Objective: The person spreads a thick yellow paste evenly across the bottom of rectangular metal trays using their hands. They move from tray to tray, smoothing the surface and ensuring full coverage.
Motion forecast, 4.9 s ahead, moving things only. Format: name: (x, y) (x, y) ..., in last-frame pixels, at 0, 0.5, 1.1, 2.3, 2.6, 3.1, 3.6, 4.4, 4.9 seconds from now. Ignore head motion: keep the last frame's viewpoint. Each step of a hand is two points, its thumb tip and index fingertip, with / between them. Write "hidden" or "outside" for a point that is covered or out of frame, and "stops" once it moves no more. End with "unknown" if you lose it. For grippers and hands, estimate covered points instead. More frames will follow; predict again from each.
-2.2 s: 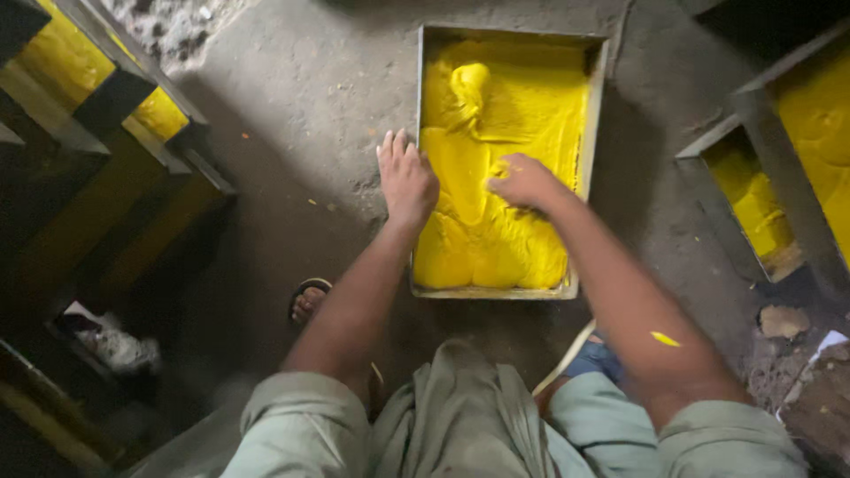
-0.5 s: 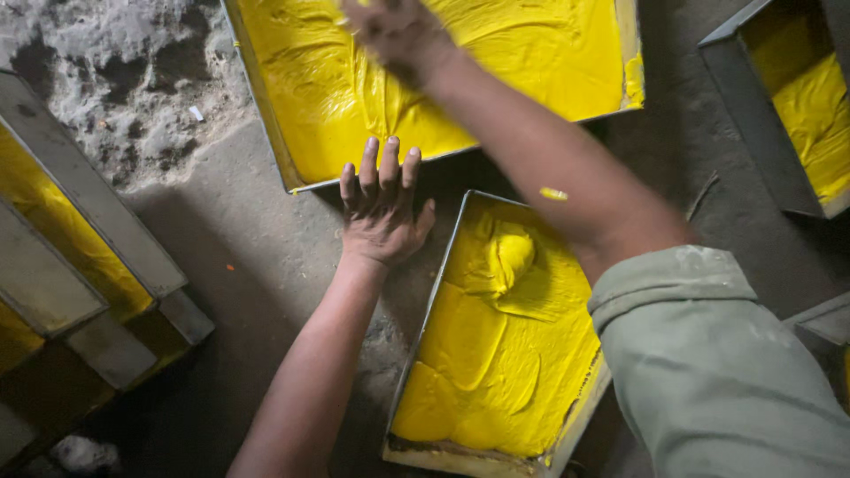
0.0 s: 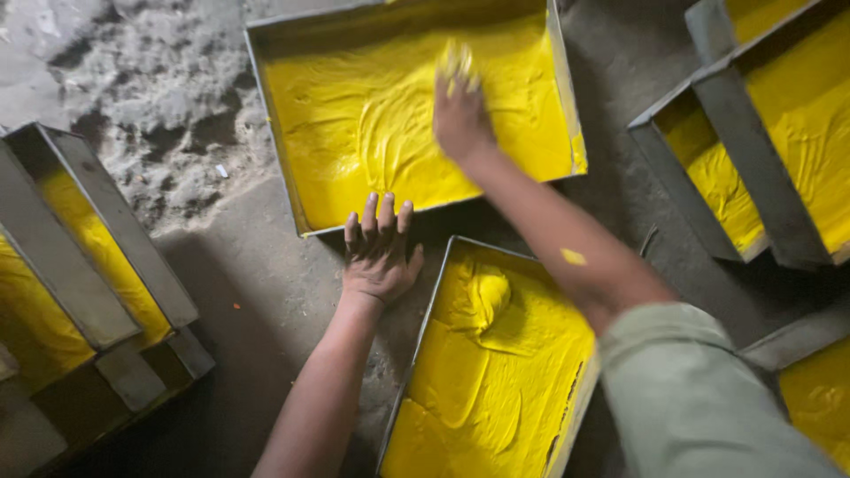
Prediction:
rectangular metal tray of yellow paste: (489, 369) (489, 369) (489, 369) (517, 362) (519, 355) (525, 360) (520, 355) (509, 347) (513, 344)
left hand: (420, 249)/(407, 204) (416, 245)/(405, 200) (424, 248)/(408, 205) (414, 418)/(371, 375) (403, 360)/(385, 315) (405, 363)/(381, 334) (403, 363)/(384, 334) (432, 268)/(406, 229) (431, 440)/(416, 370)
right hand: (433, 114)/(427, 80) (446, 84)/(419, 92) (535, 317)/(543, 290) (540, 312)/(557, 284) (577, 302)/(613, 279) (490, 303)/(509, 285) (578, 285)/(590, 270) (506, 274)/(544, 249) (462, 254)/(476, 232)

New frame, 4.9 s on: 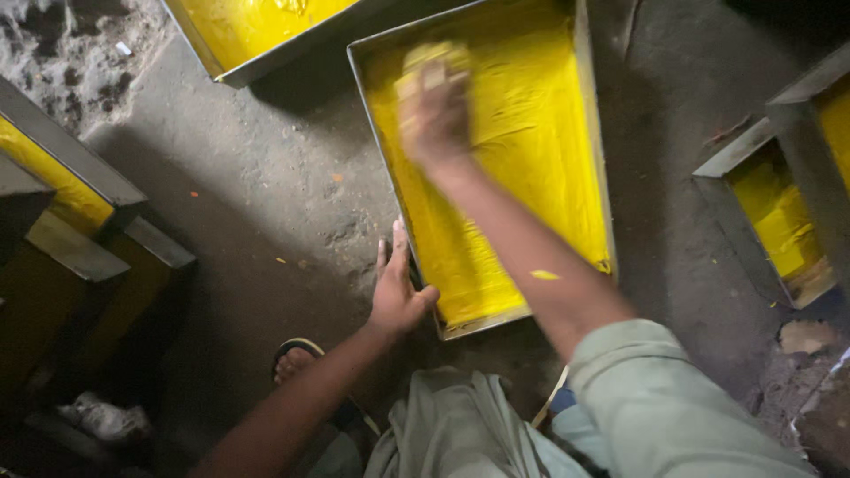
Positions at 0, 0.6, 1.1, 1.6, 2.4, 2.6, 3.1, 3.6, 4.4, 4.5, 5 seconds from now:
rectangular metal tray of yellow paste: (491, 159) (472, 164) (482, 163) (485, 204) (457, 159) (459, 161) (482, 198) (478, 181) (474, 192) (472, 188) (478, 204)
left hand: (434, 291)/(403, 226) (359, 226)/(301, 179) (381, 287)/(361, 230) (405, 156)/(357, 90) (335, 229)/(295, 190) (372, 278)/(316, 230) (334, 230)/(328, 161) (400, 207)/(365, 176) (392, 189)/(355, 161) (393, 187)/(354, 158) (397, 177)/(357, 152)
right hand: (415, 76)/(420, 37) (527, 75)/(563, 39) (354, 184)/(349, 158) (494, 103)/(545, 71) (483, 64)/(511, 20) (450, 99)/(466, 52) (360, 162)/(358, 145) (406, 109)/(423, 80) (503, 294)/(474, 278) (526, 309)/(505, 291) (582, 268)/(609, 282)

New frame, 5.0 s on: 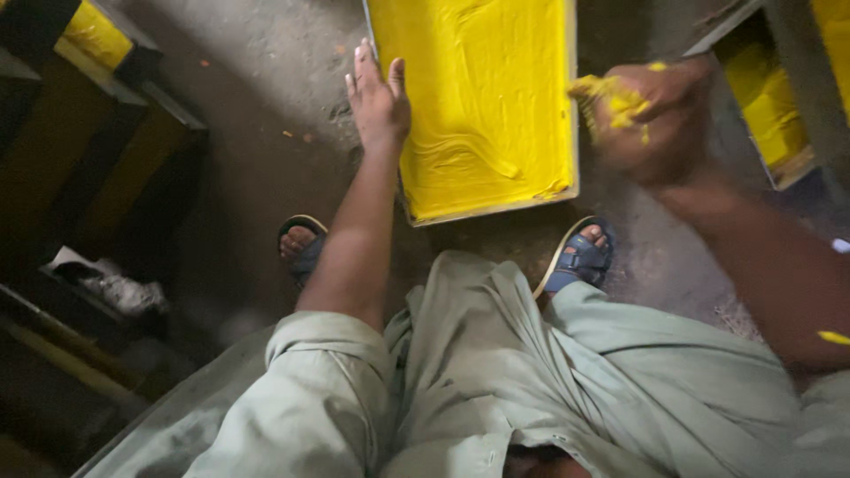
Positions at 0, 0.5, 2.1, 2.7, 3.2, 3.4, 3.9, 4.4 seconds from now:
rectangular metal tray of yellow paste: (821, 73) (821, 73) (821, 73) (821, 73) (821, 73) (819, 109) (698, 80) (500, 76)
left hand: (399, 53)/(360, 33) (401, 55)/(358, 36) (416, 123)/(378, 44) unknown
right hand: (571, 103)/(596, 120) (434, 125)/(443, 106) (724, 170)/(746, 164) outside/(848, 148) outside outside (804, 161)/(797, 113) (612, 100)/(627, 58)

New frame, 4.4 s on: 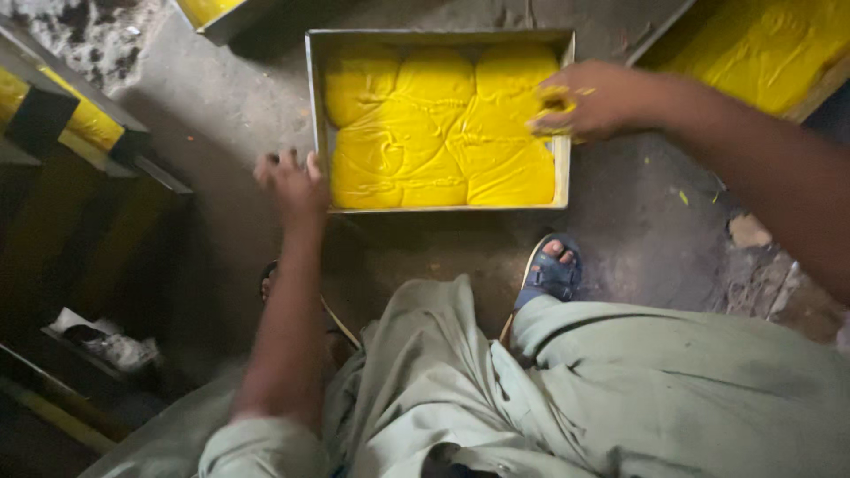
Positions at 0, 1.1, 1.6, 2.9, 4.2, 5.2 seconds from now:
rectangular metal tray of yellow paste: (442, 122) (447, 132) (451, 138) (480, 158) (424, 102) (442, 115)
left hand: (315, 157)/(293, 146) (335, 158)/(323, 144) (342, 183)/(329, 160) (374, 74)/(327, 41) (342, 186)/(309, 164) (416, 209)/(378, 157)
right hand: (541, 129)/(551, 93) (525, 106)/(522, 86) (518, 66)/(540, 36) (483, 58)/(516, 33) (362, 77)/(370, 36) (422, 22)/outside

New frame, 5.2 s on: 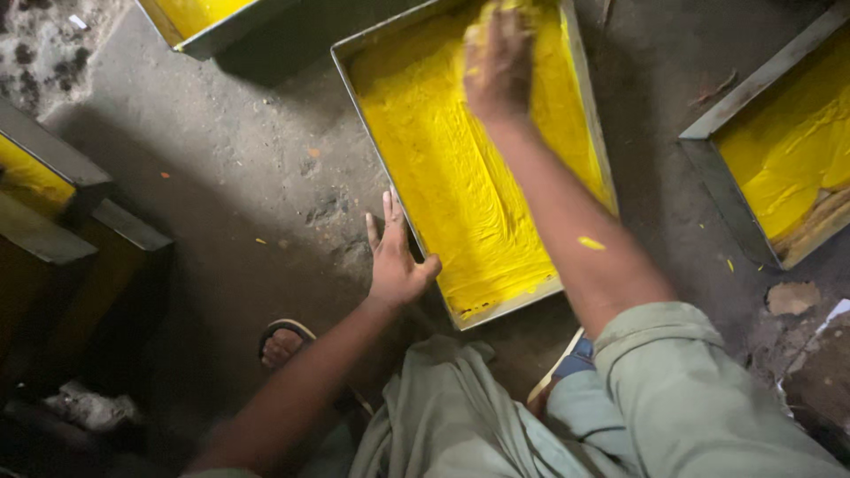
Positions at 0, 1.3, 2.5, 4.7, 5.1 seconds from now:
rectangular metal tray of yellow paste: (478, 153) (459, 142) (467, 153) (433, 147) (427, 146)
left hand: (439, 257)/(397, 195) (345, 209)/(297, 188) (412, 276)/(375, 211) (339, 181)/(315, 146) (334, 168)/(311, 136)
right hand: (463, 33)/outside (478, 12)/outside (419, 56)/(440, 13) unknown

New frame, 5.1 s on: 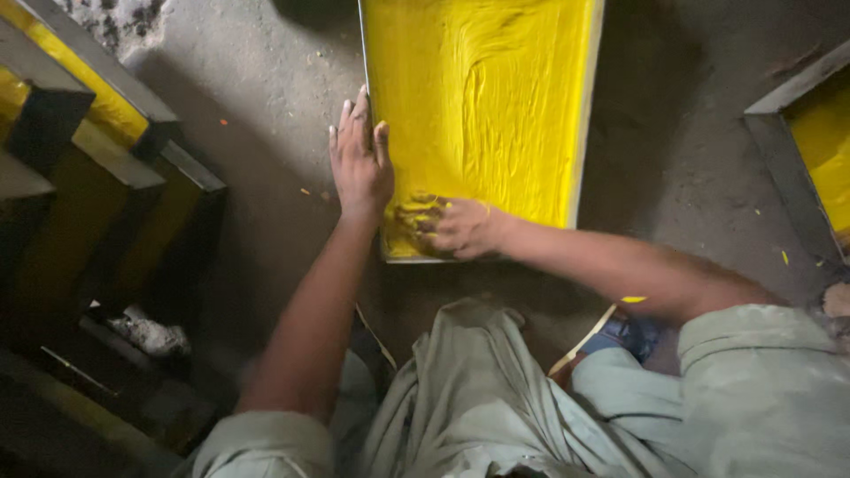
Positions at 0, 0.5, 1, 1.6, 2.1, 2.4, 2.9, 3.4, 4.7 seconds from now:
rectangular metal tray of yellow paste: (478, 106) (478, 105) (482, 104) (491, 115) (573, 143) (573, 143) (573, 143) (580, 140) hidden
left hand: (383, 124)/(363, 92) (387, 109)/(362, 77) (390, 109)/(365, 79) (403, 123)/(404, 147) (558, 261)/(554, 259) (547, 259)/(548, 274) (545, 260)/(550, 273) (542, 212)/(544, 205) unknown
right hand: (434, 239)/(410, 224) (554, 254)/(545, 239) (681, 187)/(713, 186) (637, 93)/(662, 62) (603, 108)/(683, 85) (616, 93)/(694, 71) (539, 146)/(595, 117) (754, 188)/(784, 177) outside

